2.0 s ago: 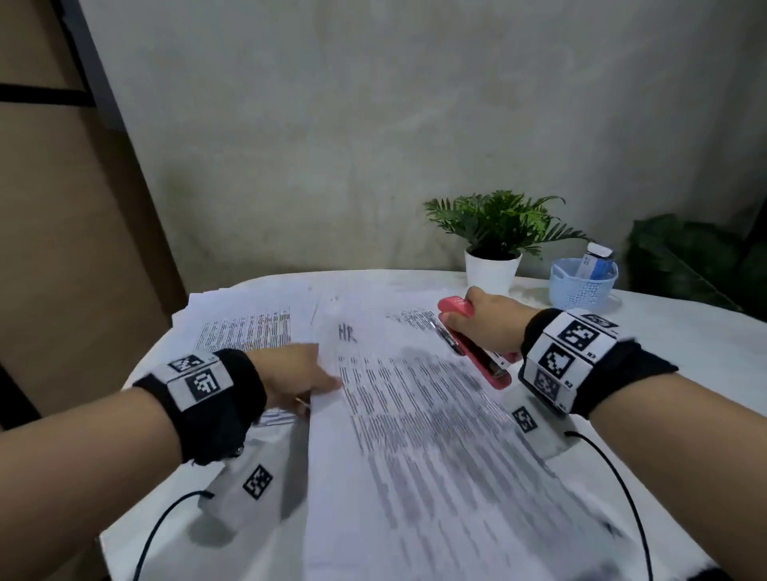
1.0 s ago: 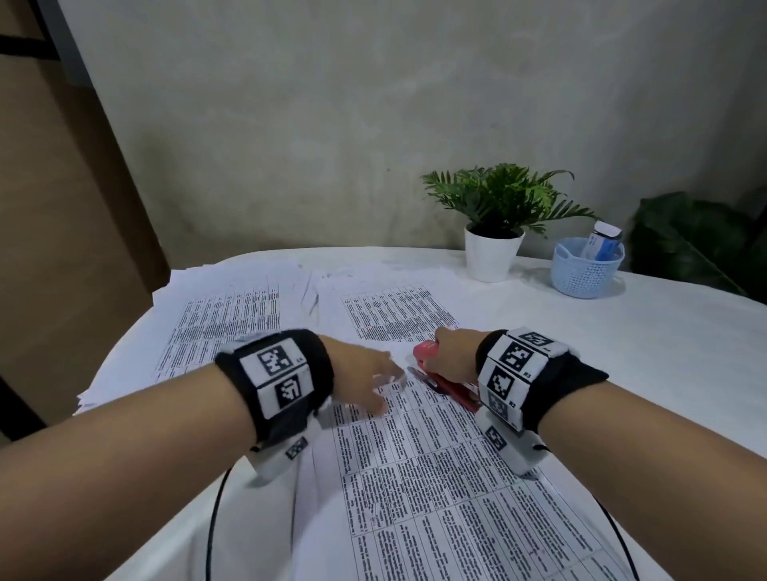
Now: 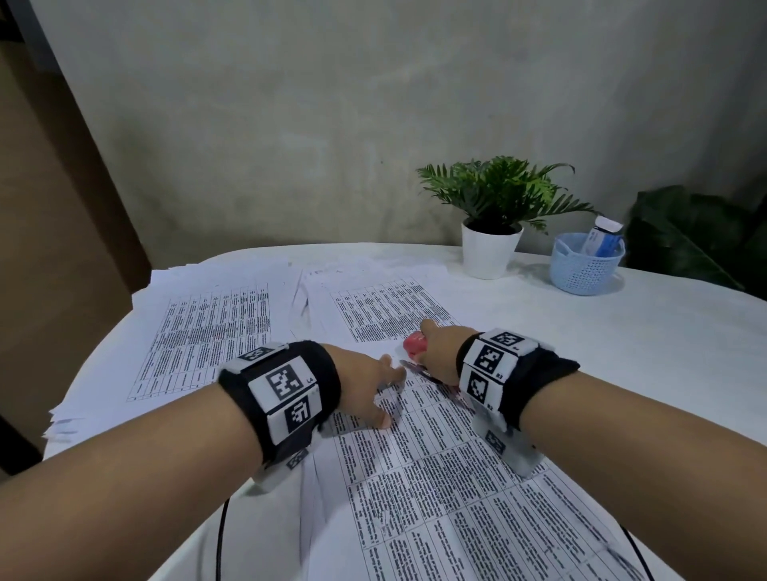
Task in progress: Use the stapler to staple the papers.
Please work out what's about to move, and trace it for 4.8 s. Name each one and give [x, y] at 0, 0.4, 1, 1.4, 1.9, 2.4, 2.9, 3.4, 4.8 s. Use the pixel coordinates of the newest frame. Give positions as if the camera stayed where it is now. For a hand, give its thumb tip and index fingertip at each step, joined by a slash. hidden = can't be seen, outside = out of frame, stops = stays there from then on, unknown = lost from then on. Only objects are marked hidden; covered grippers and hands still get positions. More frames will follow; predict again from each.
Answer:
red stapler: [422, 359] [413, 345] [433, 379] [442, 375] [429, 385] [401, 394] [395, 382] [374, 348] [461, 390]
printed sheets marked HR: [436, 484] [429, 479] [426, 482] [427, 483] [423, 495] [421, 497] [416, 490] [411, 486] [442, 488]
left hand: [390, 422]/[405, 366] [393, 423]/[401, 370] [393, 423]/[397, 376] [390, 423]/[401, 373] [353, 405]/[364, 364] [346, 412]/[358, 373] [348, 409]/[360, 366] [347, 413]/[357, 372] [362, 313]/[330, 362]
right hand: [418, 357]/[422, 345] [418, 357]/[417, 349] [413, 347]/[420, 343] [432, 352]/[443, 352] [398, 359]/[415, 350] [376, 365]/[385, 357] [383, 364]/[382, 342] [379, 362]/[382, 355] [434, 355]/[447, 351]

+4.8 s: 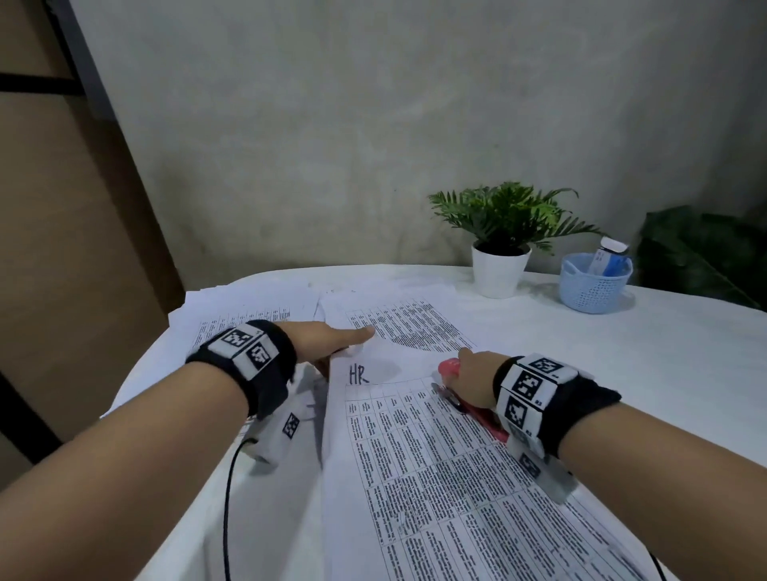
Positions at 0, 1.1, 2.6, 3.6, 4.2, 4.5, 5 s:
red stapler: [470, 404] [483, 391] [494, 380] [477, 389] [466, 392] [453, 370] [451, 368]
printed sheets marked HR: [439, 473] [238, 336] [244, 347] stops
set of printed sheets: [407, 328] [407, 328] [396, 315] [454, 477] [454, 470] stops
left hand: [376, 330]/[347, 375] [169, 310]/[151, 294] [333, 267]/[325, 253] [409, 381]/[404, 356] [417, 416]/[420, 364] [412, 420]/[422, 368] [416, 417]/[427, 362]
right hand: [443, 369]/[457, 367] [459, 349]/[472, 351] [467, 339]/[483, 341] [461, 369]/[471, 368] [443, 355]/[452, 358] [455, 361]/[452, 347] [447, 365]/[447, 345]

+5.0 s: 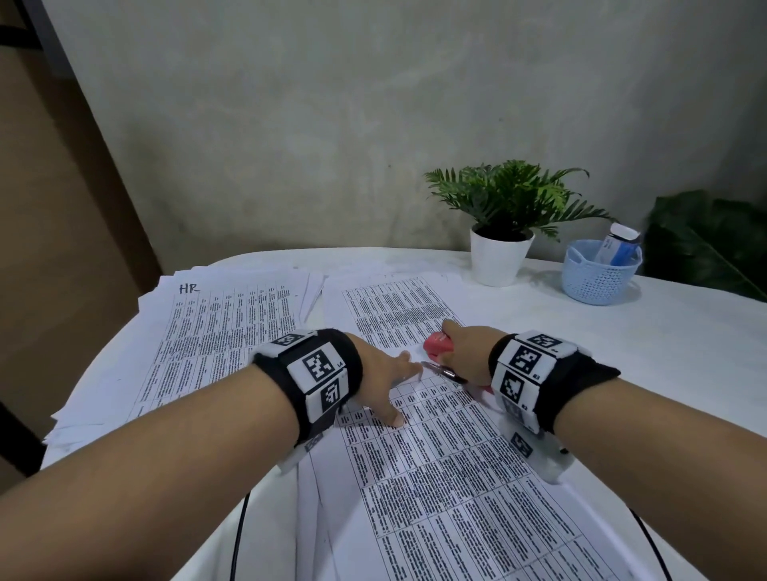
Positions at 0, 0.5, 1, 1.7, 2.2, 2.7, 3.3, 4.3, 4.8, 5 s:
red stapler: [446, 364] [438, 358] [452, 383] [466, 398] [424, 405] [416, 393] [401, 371] [427, 401] [413, 385] [420, 388]
set of printed sheets: [441, 479] [439, 479] [439, 478] [441, 485] [437, 494] [434, 491] [431, 482] [438, 494] [438, 503] [432, 494]
left hand: [406, 418]/[419, 356] [404, 420]/[419, 357] [400, 424]/[414, 369] [370, 391]/[376, 364] [358, 425]/[374, 364] [361, 439]/[379, 374] [358, 441]/[376, 377] [361, 441]/[372, 376] [361, 442]/[373, 380] [360, 428]/[374, 377]
right hand: [441, 361]/[441, 339] [435, 357]/[438, 339] [429, 350]/[442, 345] [439, 358]/[453, 354] [399, 366]/[412, 364] [397, 370]/[405, 358] [395, 366]/[404, 345] [397, 364]/[411, 360] [406, 378]/[412, 360] [398, 356]/[414, 359]

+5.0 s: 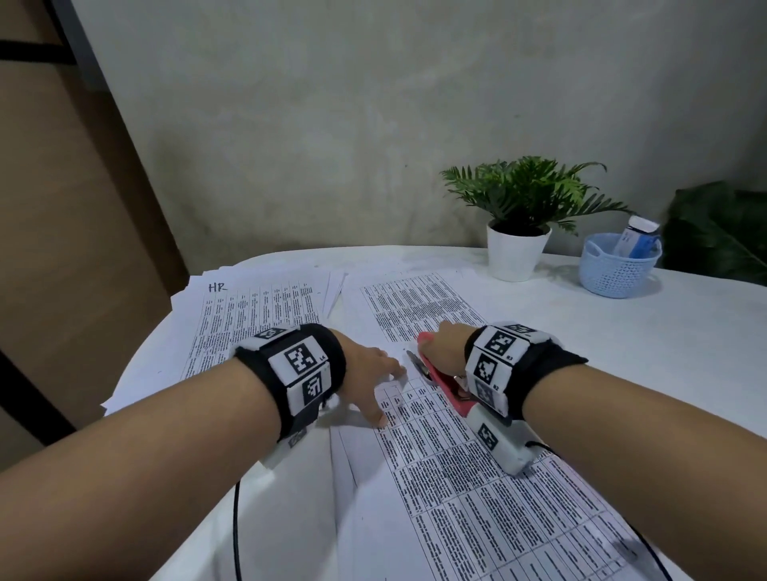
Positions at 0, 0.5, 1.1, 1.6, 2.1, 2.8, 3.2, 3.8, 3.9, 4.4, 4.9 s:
red stapler: [442, 379] [493, 389] [496, 384] [510, 380] [504, 387] [503, 385] [507, 384] [535, 337] [521, 356] [486, 371] [474, 373]
set of printed sheets: [463, 470] [490, 456] [500, 559] [263, 322] stops
set of printed sheets: [419, 308] [419, 308] [419, 308] [419, 308] [419, 308] [439, 308] [438, 291] [448, 441] [457, 453] stops
left hand: [387, 416]/[397, 368] [406, 355]/[373, 355] [367, 433]/[367, 435] [182, 289]/[171, 279] [376, 317]/[356, 326] [374, 282]/[360, 275] [380, 245]/[372, 236] [352, 397]/[337, 363] [362, 415]/[342, 375] [408, 355]/[396, 345] [440, 414]/[435, 371]
right hand: [421, 348]/[436, 351] [477, 354]/[482, 347] [479, 346]/[486, 336] [487, 339]/[506, 339] [482, 349]/[497, 346] [483, 356]/[492, 357] [489, 347]/[498, 347] [510, 296]/[527, 298] [497, 315]/[511, 316] [475, 339]/[482, 337] [460, 350]/[463, 346]

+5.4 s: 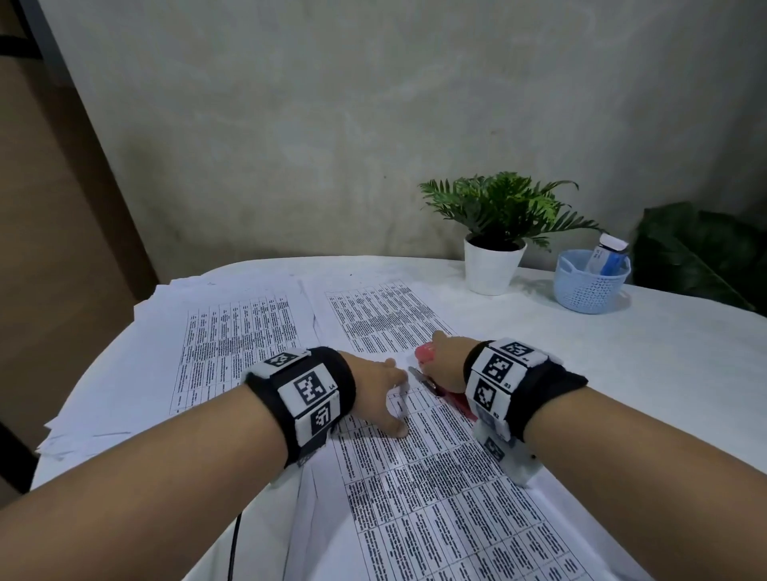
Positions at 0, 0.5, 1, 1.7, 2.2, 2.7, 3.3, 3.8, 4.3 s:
red stapler: [441, 386] [427, 368] [422, 363] [435, 378] [443, 415] [418, 407] [415, 413] [406, 392] [390, 365]
set of printed sheets: [424, 477] [422, 479] [423, 477] [421, 475] [429, 489] [445, 496] [441, 488] stops
left hand: [409, 433]/[404, 379] [410, 434]/[403, 379] [409, 434]/[404, 375] [397, 420]/[396, 380] [374, 431]/[367, 374] [396, 439]/[360, 406] [377, 448]/[374, 391] stops
right hand: [425, 367]/[428, 356] [421, 364]/[422, 355] [418, 364]/[420, 349] [421, 347]/[426, 340] [410, 380]/[427, 375] [398, 385]/[402, 381] [396, 387]/[402, 376] [393, 379]/[397, 363] [389, 372]/[396, 355]

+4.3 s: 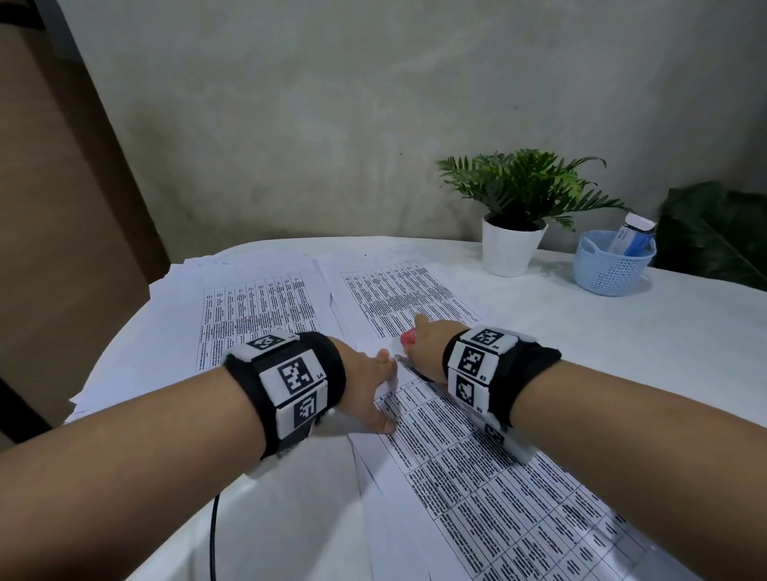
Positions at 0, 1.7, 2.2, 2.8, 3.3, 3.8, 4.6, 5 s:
red stapler: [411, 345] [499, 383] [513, 388] [529, 401] [518, 396] [516, 399] [514, 396] [525, 393]
set of printed sheets: [465, 467] [465, 458] [488, 453] [258, 299] [228, 330] stops
set of printed sheets: [404, 301] [404, 301] [404, 301] [404, 301] [404, 301] [420, 307] [430, 302] [378, 214]
left hand: [397, 428]/[393, 372] [388, 353]/[369, 326] [420, 452]/[397, 452] [196, 260]/[184, 260] [344, 300]/[326, 310] [371, 304]/[362, 304] [373, 272]/[369, 266] [301, 162]/[279, 85]
right hand: [410, 352]/[416, 335] [479, 347]/[482, 352] [496, 352]/[507, 353] [501, 365]/[521, 358] [489, 355]/[505, 351] [486, 359]/[509, 343] [484, 360]/[506, 349] [507, 350]/[515, 344]

